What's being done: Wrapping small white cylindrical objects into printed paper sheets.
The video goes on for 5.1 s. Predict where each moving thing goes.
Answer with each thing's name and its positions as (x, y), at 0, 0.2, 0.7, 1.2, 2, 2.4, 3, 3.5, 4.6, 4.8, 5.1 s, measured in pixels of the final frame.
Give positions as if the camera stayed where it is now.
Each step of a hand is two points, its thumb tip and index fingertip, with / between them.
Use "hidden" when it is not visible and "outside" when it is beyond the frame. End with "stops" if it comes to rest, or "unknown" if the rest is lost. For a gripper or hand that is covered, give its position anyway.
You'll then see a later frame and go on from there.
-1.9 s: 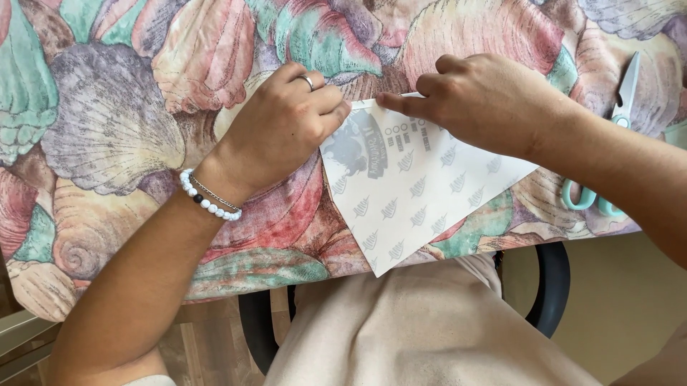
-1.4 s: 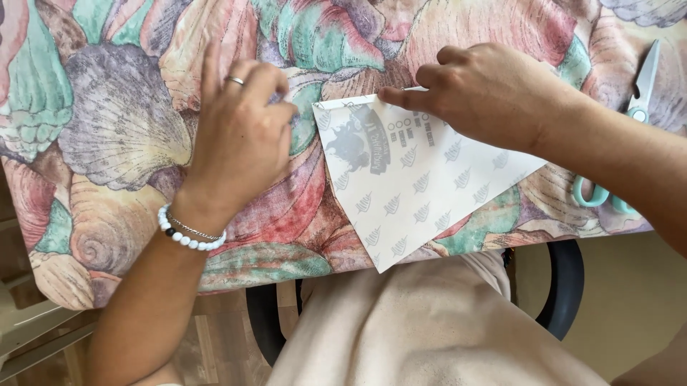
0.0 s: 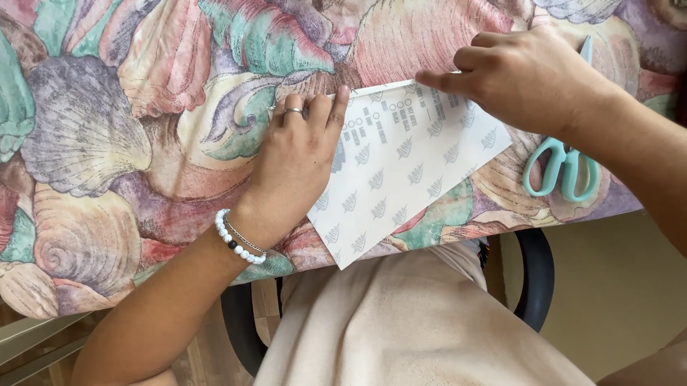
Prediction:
left hand: (319, 132)/(344, 88) (321, 132)/(346, 88) (318, 134)/(348, 90) (321, 127)/(353, 89) (339, 128)/(361, 86) (335, 125)/(375, 84) (341, 124)/(383, 81) (350, 124)/(389, 80) (354, 107)/(366, 107) (380, 102)/(371, 105) (421, 102)/(408, 62)
right hand: (485, 65)/(424, 71) (489, 65)/(422, 75) (478, 73)/(402, 71) (467, 77)/(392, 75) (487, 68)/(421, 75) (466, 73)/(457, 79) (507, 65)/(507, 75) (424, 98)/(399, 70) (514, 75)/(487, 69) (558, 64)/(526, 58) (578, 130)/(552, 101)

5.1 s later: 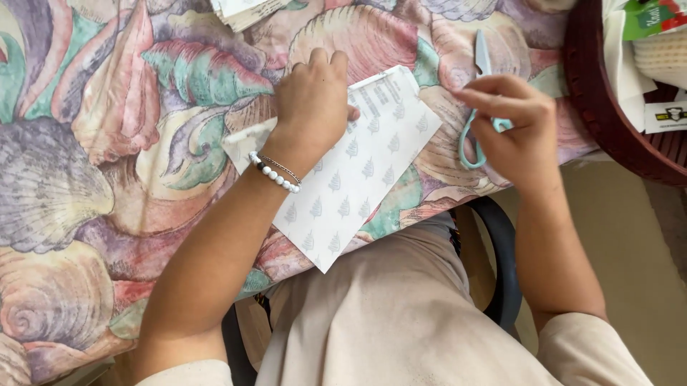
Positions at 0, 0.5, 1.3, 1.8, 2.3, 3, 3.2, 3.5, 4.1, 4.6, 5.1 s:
printed white paper sheet: (341, 161) (357, 22) (283, 48) (340, 113) (329, 101) (344, 105) (346, 105) (329, 108) (338, 113) stops
left hand: (357, 113)/(336, 81) (293, 41)/(290, 30) (250, 156)/(209, 77) (257, 100)/(256, 80) (244, 111)/(248, 102) (263, 164)/(269, 163) (260, 165)/(269, 165) (255, 166)/(266, 166) (269, 167)/(272, 165) (268, 171)/(276, 166) (277, 169)/(280, 170)
right hand: (482, 110)/(453, 90) (402, 58)/outside (352, 74)/outside (316, 65)/(268, 64) (299, 198)/(294, 180) (312, 203)/(302, 182) (321, 167)/(309, 156) (337, 151)/(328, 145) (378, 134)/(368, 135) (399, 128)/(394, 126) (372, 133)/(371, 132)

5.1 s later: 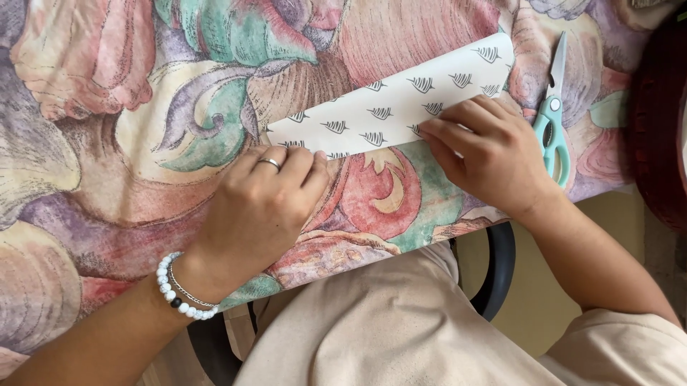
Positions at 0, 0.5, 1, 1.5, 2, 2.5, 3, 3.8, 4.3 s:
printed white paper sheet: (399, 105) (397, 103) (398, 101) (395, 103) (394, 102) (396, 90) (382, 100) (392, 95) (401, 91)
left hand: (313, 163)/(313, 163) (314, 160)/(314, 156) (291, 161)/(314, 157) (284, 163)/(307, 164) (294, 167)/(307, 164) (296, 163)/(307, 162) (282, 159)/(307, 153) (327, 149)/(336, 156) (324, 149)/(338, 150)
right hand: (423, 131)/(423, 131) (444, 131)/(421, 133) (434, 133)/(432, 130) (452, 123)/(441, 128) (443, 128)/(440, 128) (338, 139)/(321, 94) (403, 78)/(388, 62) (455, 124)/(449, 122) (481, 119)/(472, 117)

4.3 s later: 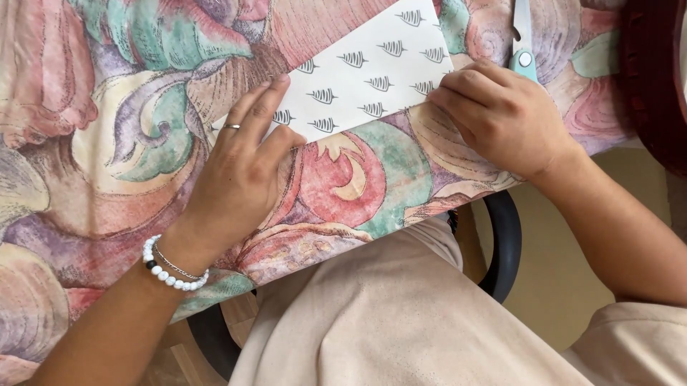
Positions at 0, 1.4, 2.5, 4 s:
printed white paper sheet: (349, 77) (345, 81) (343, 87) (329, 98)
left hand: (279, 147)/(294, 146) (290, 132)/(302, 140) (294, 149)/(353, 123) (219, 170)/(242, 137)
right hand: (442, 93)/(433, 92) (454, 99)/(418, 107) (403, 116)/(380, 113) (404, 33)/(408, 7)

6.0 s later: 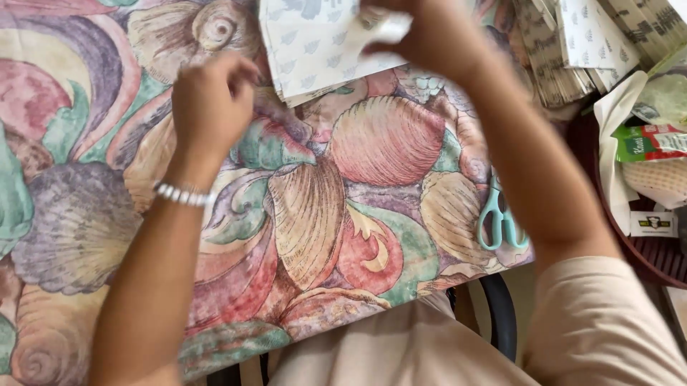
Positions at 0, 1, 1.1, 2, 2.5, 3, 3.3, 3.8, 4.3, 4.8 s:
printed white paper sheet: (327, 38) (349, 27) (348, 29) (351, 36) (331, 58) (311, 91) (313, 89) (302, 91) (295, 92) (333, 130)
left hand: (241, 75)/(257, 74) (309, 80)/(292, 48) (300, 73)/(298, 73) (297, 66)/(288, 71) (238, 38)/(240, 41) (255, 78)/(253, 62) (258, 80)/(256, 70) (240, 76)/(239, 61) (228, 76)/(232, 58) (263, 131)/(267, 94)
right hand: (360, 50)/(362, 0) (347, 56)/(329, 56) (324, 104)/(321, 69) (326, 84)/(338, 69) (313, 120)/(304, 105) (337, 79)/(338, 53) (325, 136)/(350, 107) outside (443, 170)/(458, 128) (475, 212)/(542, 119)

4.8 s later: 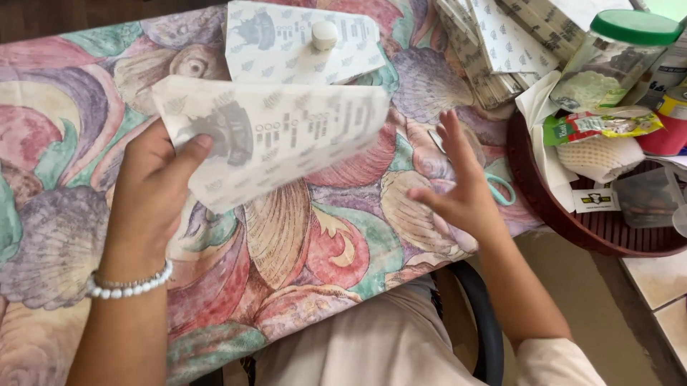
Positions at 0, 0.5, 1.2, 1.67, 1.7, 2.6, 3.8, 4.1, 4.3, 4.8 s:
printed white paper sheet: (274, 134) (291, 202) (296, 198) (305, 221) (305, 222) (304, 208) (295, 195) (289, 200) (289, 201) (283, 199)
left hand: (209, 137)/(213, 108) (214, 219)/(209, 191) (217, 237)/(217, 221) (206, 250)/(207, 263) (206, 251)/(209, 259) (200, 251)/(205, 231) (215, 226)/(213, 208) (217, 228)/(215, 210) (217, 229)/(220, 215) (217, 232)/(222, 223)
right hand: (411, 197)/(453, 112) (374, 206)/(418, 143) (397, 203)/(444, 157) (399, 208)/(441, 168) (399, 208)/(441, 167) (392, 199)/(437, 159) (383, 189)/(431, 155) (334, 174)/(335, 162) (329, 167)/(325, 165) (326, 166)/(328, 170)

